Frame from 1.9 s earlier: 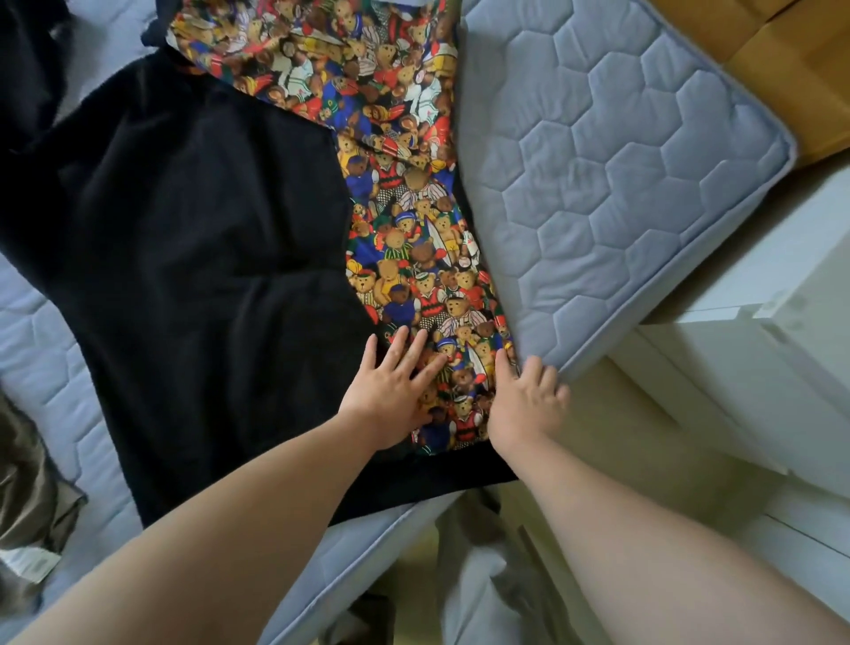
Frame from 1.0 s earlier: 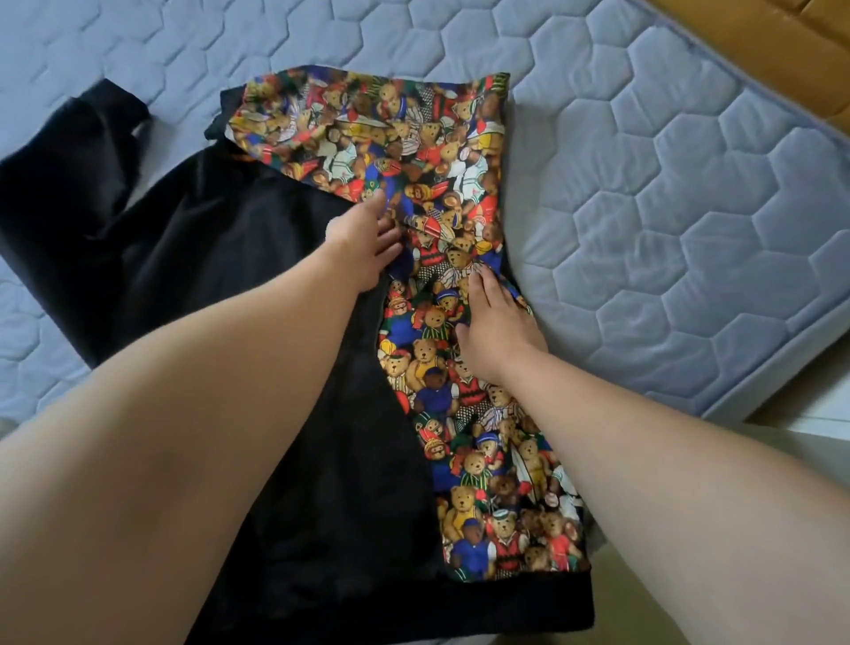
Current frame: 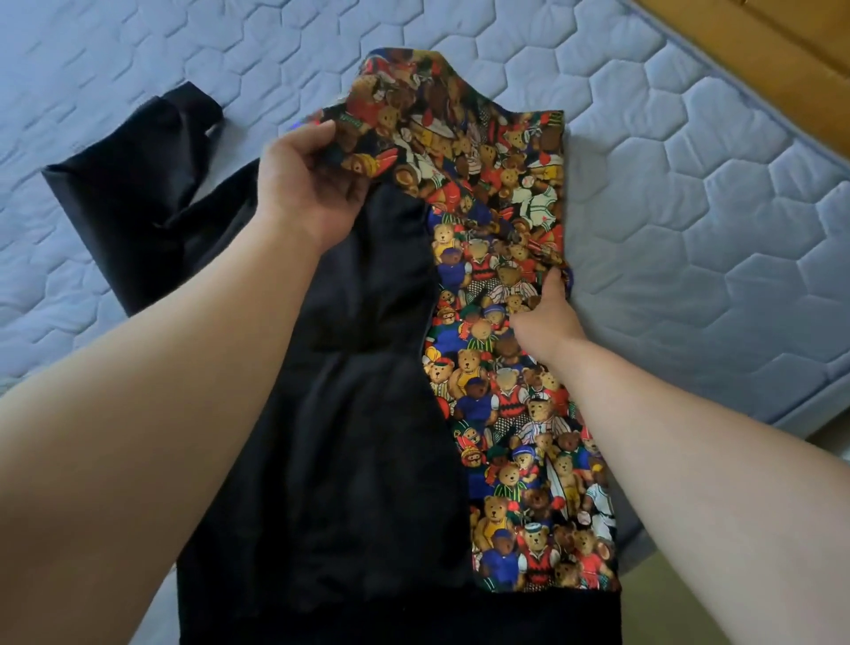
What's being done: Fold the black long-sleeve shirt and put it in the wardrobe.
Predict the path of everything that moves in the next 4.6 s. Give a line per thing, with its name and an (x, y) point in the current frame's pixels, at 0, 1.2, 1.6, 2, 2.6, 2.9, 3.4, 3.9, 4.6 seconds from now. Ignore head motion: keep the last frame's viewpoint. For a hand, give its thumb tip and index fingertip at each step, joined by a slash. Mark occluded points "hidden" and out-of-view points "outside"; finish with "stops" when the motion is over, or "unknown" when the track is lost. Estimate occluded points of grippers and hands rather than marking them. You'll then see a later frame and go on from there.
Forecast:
black long-sleeve shirt with teddy bear print: (379, 352) (375, 359) (375, 365) (376, 349) (352, 356) (286, 357) (298, 365) (290, 347) (354, 357)
left hand: (341, 132)/(343, 123) (245, 295)/(250, 304) (259, 316)/(268, 313) (219, 361)/(186, 355) (159, 391)/(132, 380) (207, 403)/(134, 375) (196, 393)/(117, 376) (201, 391)/(135, 371) (202, 391)/(135, 372)
right hand: (520, 317)/(558, 264) (490, 329)/(520, 288) (486, 340)/(500, 296) (333, 403)/(306, 346) (306, 418)/(290, 365) (159, 353)/(150, 344) (152, 310)/(165, 297) (208, 271)/(223, 264) (309, 225)/(337, 204)

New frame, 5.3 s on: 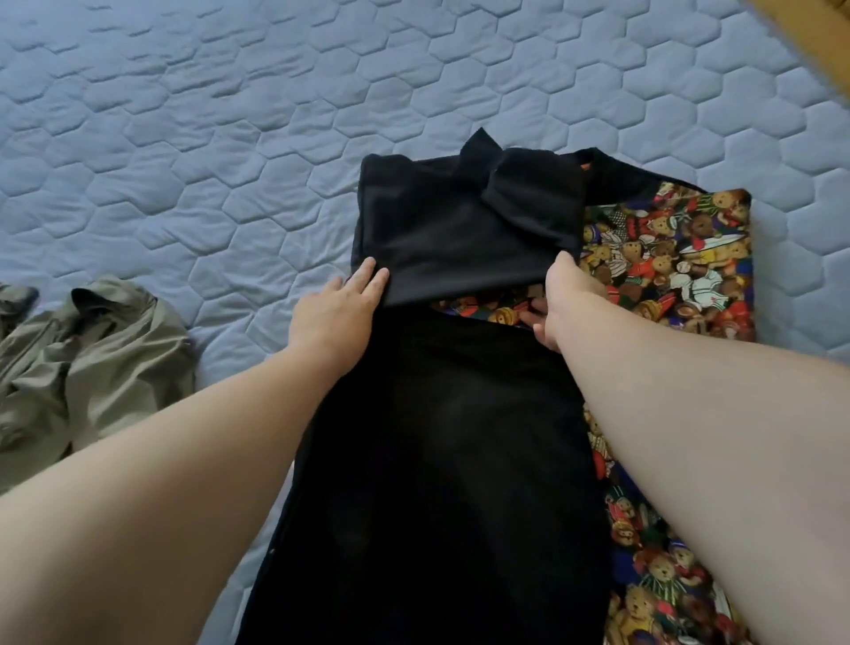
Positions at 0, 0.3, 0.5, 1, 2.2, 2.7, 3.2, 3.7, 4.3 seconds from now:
black long-sleeve shirt with teddy bear print: (505, 386) (515, 384) (509, 384) (520, 389) (519, 381) (524, 359) (525, 354) (530, 355) (524, 381)
left hand: (355, 305)/(384, 258) (329, 321)/(356, 267) (329, 324)/(354, 268) (335, 305)/(347, 255) (541, 359)/(553, 341) (599, 274)/(576, 231) (571, 276)/(551, 235) (541, 264)/(521, 229) (377, 275)/(346, 247)
right hand: (557, 257)/(549, 286) (608, 272)/(584, 289) (634, 278)/(595, 301) (701, 298)/(675, 327) (706, 322)/(720, 317) (683, 223)/(721, 200) (660, 236)/(708, 213) (556, 254)/(573, 218) (647, 268)/(678, 241)

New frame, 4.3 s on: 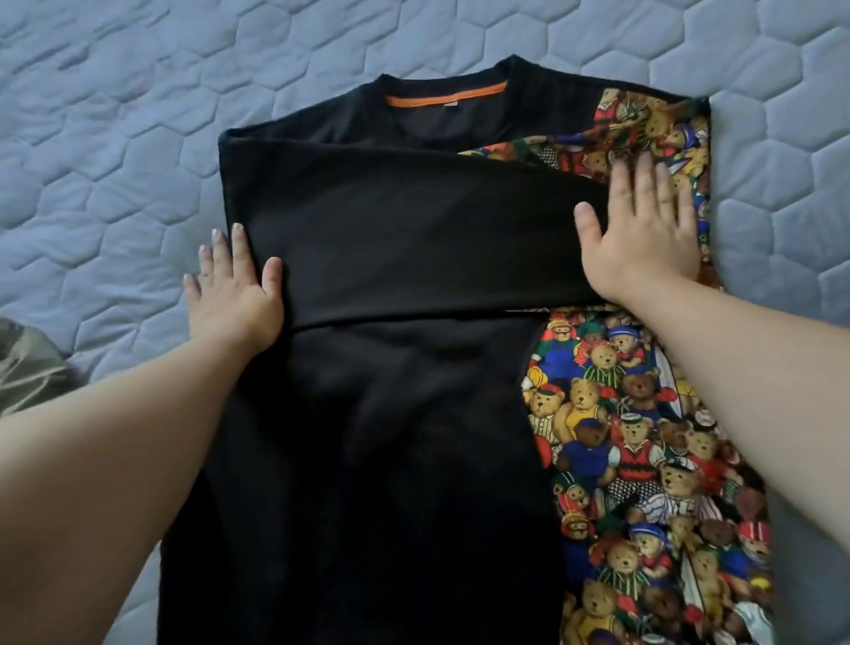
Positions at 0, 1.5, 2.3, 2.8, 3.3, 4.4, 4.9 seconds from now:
black long-sleeve shirt with teddy bear print: (458, 359) (434, 408) outside hidden hidden outside (422, 503)
left hand: (271, 262)/(233, 232) outside outside unknown
right hand: (585, 203)/(626, 162) outside outside unknown

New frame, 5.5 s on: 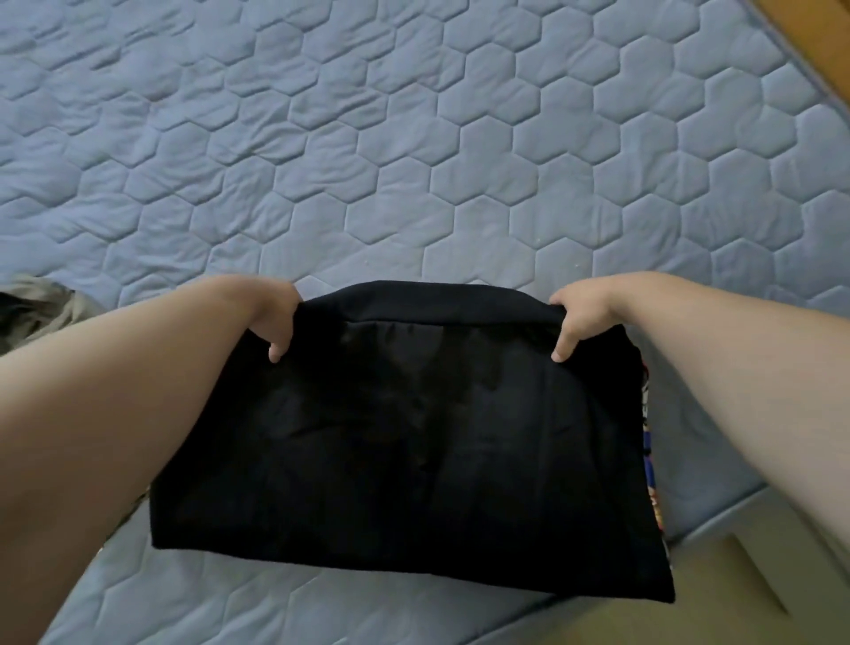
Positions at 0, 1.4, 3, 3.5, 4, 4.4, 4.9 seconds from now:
black long-sleeve shirt with teddy bear print: (418, 439) (405, 335) (414, 326) (415, 323) (414, 329) stops
left hand: (268, 357)/(283, 331) (229, 541)/(261, 505) (222, 427)/(216, 417) (217, 414)/(218, 410) (217, 430)/(219, 427) (221, 446)/(209, 431) (377, 246)/(365, 203)
right hand: (555, 361)/(551, 329) (588, 502)/(574, 483) unknown

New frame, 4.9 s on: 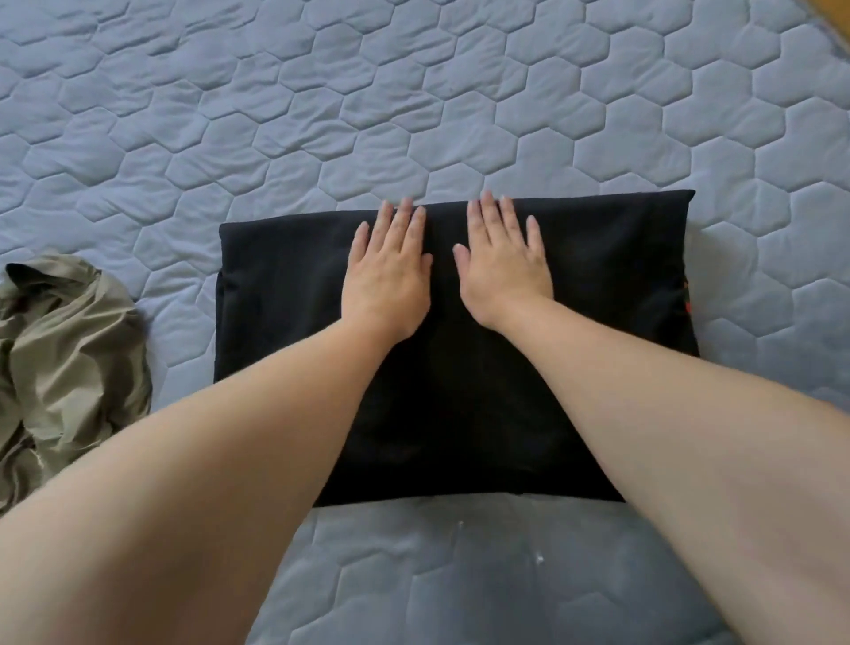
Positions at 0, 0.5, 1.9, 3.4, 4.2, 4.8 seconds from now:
black long-sleeve shirt with teddy bear print: (454, 348) (449, 354) (449, 355) (472, 354) (464, 358) (441, 345)
left hand: (426, 252)/(416, 206) (433, 260)/(420, 222) (402, 255)/(374, 218) (378, 251)/(359, 217) (314, 243)/(274, 216) (468, 359)/(438, 314)
right hand: (460, 242)/(476, 198) (455, 254)/(471, 215) (661, 187)/(687, 203) (456, 263)/(487, 231) (451, 266)/(480, 232) (631, 331)/(687, 338)

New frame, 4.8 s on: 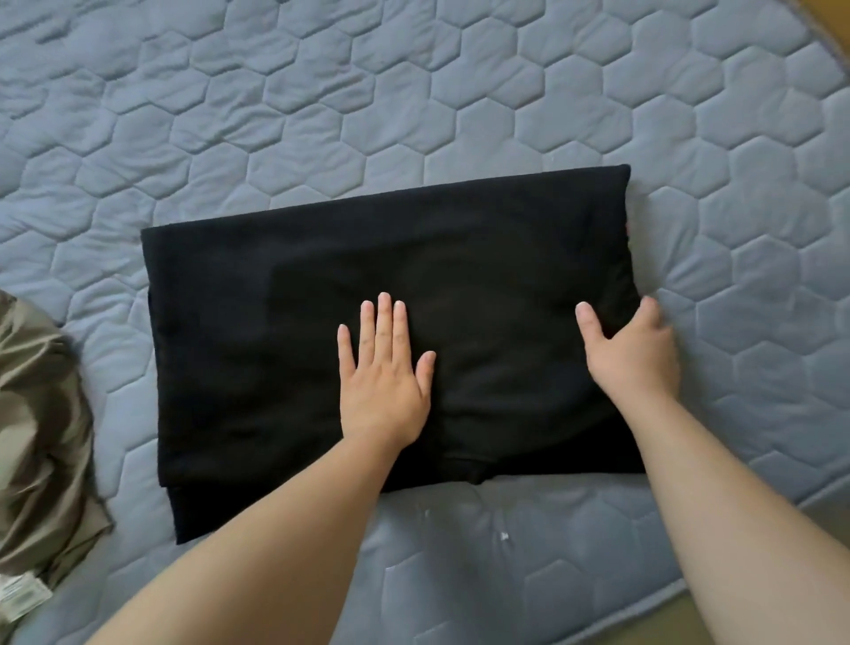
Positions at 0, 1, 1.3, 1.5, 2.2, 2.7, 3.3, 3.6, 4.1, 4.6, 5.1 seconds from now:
black long-sleeve shirt with teddy bear print: (396, 339) (429, 353) (430, 348) (426, 348) (426, 602) (428, 515) (424, 492) (428, 548) (433, 592) (439, 580) (488, 483)
left hand: (424, 352)/(390, 308) (469, 428)/(432, 367) (336, 517)/(345, 438) (259, 486)/(286, 411) outside (236, 487)/(238, 481) (255, 464)/(264, 458) outside/(255, 642) outside (403, 496)/(401, 439) (393, 392)/(390, 387)
right hand: (585, 307)/(641, 308) (646, 387)/(679, 363) (566, 526)/(552, 426) (584, 465)/(562, 398) outside (598, 437)/(595, 435) (584, 428)/(575, 433) (614, 592)/(583, 566) outside (649, 571)/(690, 549) (679, 441)/(695, 454)

